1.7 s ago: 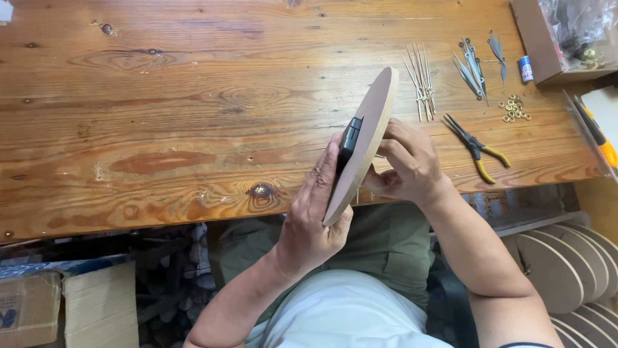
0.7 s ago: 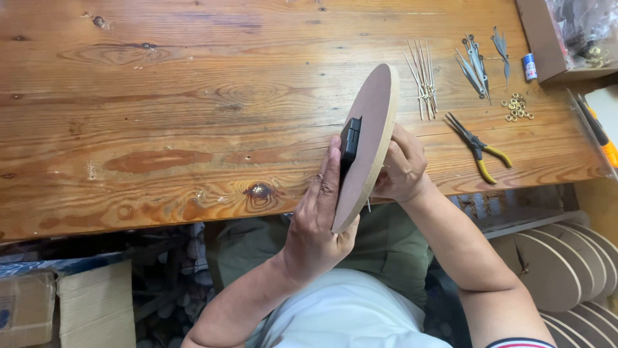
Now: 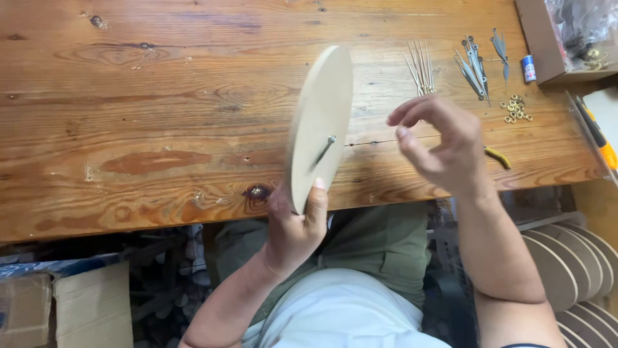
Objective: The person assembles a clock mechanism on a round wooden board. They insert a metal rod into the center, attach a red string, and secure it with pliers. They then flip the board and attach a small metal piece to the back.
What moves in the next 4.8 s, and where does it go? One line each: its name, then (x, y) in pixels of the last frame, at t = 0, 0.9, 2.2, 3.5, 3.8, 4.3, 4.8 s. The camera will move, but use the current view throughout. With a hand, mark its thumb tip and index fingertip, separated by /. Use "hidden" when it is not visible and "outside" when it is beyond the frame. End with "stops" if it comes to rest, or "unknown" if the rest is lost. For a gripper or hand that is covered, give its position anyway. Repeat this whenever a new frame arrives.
round wooden clock board with black movement: (322, 129) (328, 127) (367, 169) (370, 178) (350, 156) (340, 139) (344, 143)
long dark minute hand: (323, 155) (329, 154) (351, 212) hidden (444, 136) hidden hidden
short dark hour hand: (325, 150) (332, 149) hidden hidden (332, 181) (333, 160) (337, 164)
left hand: (319, 184)/(312, 150) (323, 182)/(319, 153) (329, 206)/(345, 157) (331, 215)/(338, 167) (318, 194)/(322, 149) (315, 189)/(316, 148) (316, 189)/(319, 143)
right hand: (395, 126)/(400, 129) (384, 125)/(393, 117) (384, 177)/(386, 167) (387, 190)/(417, 193) (445, 150)/(455, 147) (487, 92)/(489, 90) (482, 85)/(493, 85)

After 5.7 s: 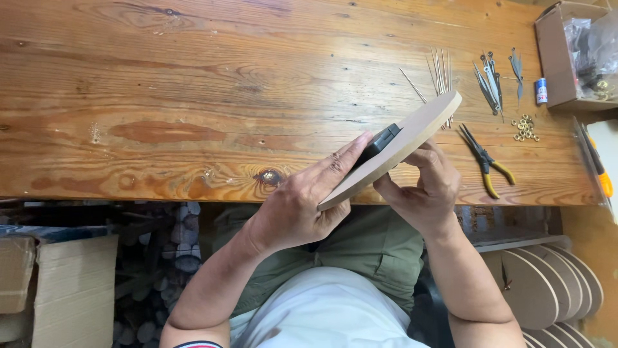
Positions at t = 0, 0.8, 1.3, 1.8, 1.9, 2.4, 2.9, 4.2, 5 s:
round wooden clock board with black movement: (390, 151) (387, 149) (381, 142) (350, 115) (347, 114) (334, 114) (329, 111) (331, 116) (330, 116)
short dark hour hand: hidden hidden (402, 158) (534, 79) (521, 82) (510, 82) stops
small brass washer: hidden hidden hidden hidden hidden hidden hidden (530, 124) (431, 114)
left hand: (348, 191)/(365, 141) (347, 191)/(361, 141) (343, 181)/(356, 133) (327, 162)/(331, 162) (325, 161)/(330, 150) (310, 145)/(307, 134) (307, 138)/(305, 109) (308, 140)/(309, 114) (308, 140)/(320, 125)
right hand: (377, 164)/(397, 157) (376, 158)/(399, 157) (386, 171)/(410, 162) (534, 95)/(533, 94) (525, 95)/(525, 94) (520, 81)/(528, 86) (538, 142)/(539, 138) (534, 125)/(541, 128) (432, 128)/(434, 115)

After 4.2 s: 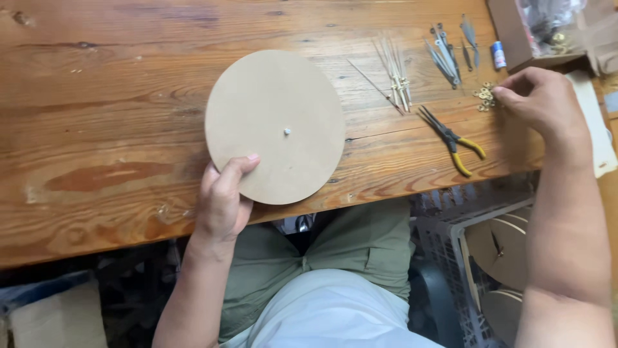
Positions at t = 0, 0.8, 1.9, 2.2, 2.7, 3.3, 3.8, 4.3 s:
round wooden clock board with black movement: (275, 127) (273, 128) (259, 134) (254, 136) (273, 127) (272, 127) (273, 128) (258, 132)
small brass washer: (491, 91) (380, 106) (279, 136) (278, 136) (285, 133) (284, 132) (282, 134) (268, 139)
left hand: (254, 158)/(254, 127) (255, 158)/(268, 137) (254, 150)/(251, 156) (249, 155)/(248, 159) (255, 159)/(263, 135) (253, 157)/(258, 131) (254, 157)/(266, 136) (250, 152)/(248, 155)
right hand: (495, 92)/(503, 93) (384, 120)/(383, 105) (289, 135)/(281, 125) (286, 136)/(279, 129) (445, 77)/(453, 84) (471, 92)/(479, 92) (467, 84)/(479, 78) (296, 134)/(292, 125)

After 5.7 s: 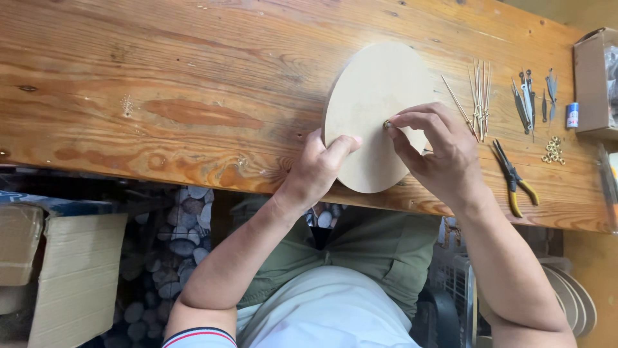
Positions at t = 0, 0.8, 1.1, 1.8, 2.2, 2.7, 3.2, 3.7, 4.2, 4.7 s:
round wooden clock board with black movement: (379, 117) (394, 116) (413, 121) (429, 133) (435, 137) (439, 140) (446, 146) (443, 144) stops
small brass washer: (386, 126) (400, 129) hidden hidden hidden hidden hidden hidden hidden hidden
small brass nut: (388, 124) (403, 127) (415, 137) hidden hidden hidden hidden hidden hidden hidden
left hand: (370, 133)/(365, 140) (380, 153)/(380, 158) (388, 170)/(398, 118) (398, 185)/(406, 133) (401, 191)/(409, 136) (408, 191)/(404, 141) (415, 197)/(409, 147) (412, 198)/(408, 148) (402, 192)/(403, 140) (402, 194)/(406, 146)
right hand: (391, 124)/(392, 119) (404, 128)/(409, 125) (414, 137)/(427, 137) (423, 146)/(431, 149) (426, 149)/(435, 151) (425, 157)/(435, 156) (437, 162)/(442, 158) (417, 158)/(425, 136) (423, 158)/(440, 142) (422, 163)/(439, 141)

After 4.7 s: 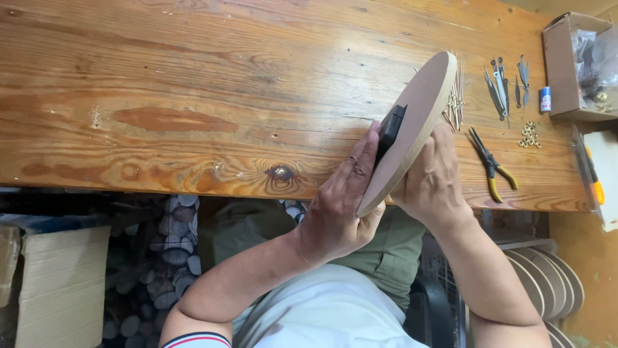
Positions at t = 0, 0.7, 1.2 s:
round wooden clock board with black movement: (407, 133) (397, 127) (392, 125)
left hand: (377, 188)/(373, 141) (364, 180)/(372, 134) (375, 177)/(377, 129)
right hand: (395, 156)/(409, 134) (394, 144)/(405, 143) (397, 135)/(401, 132)

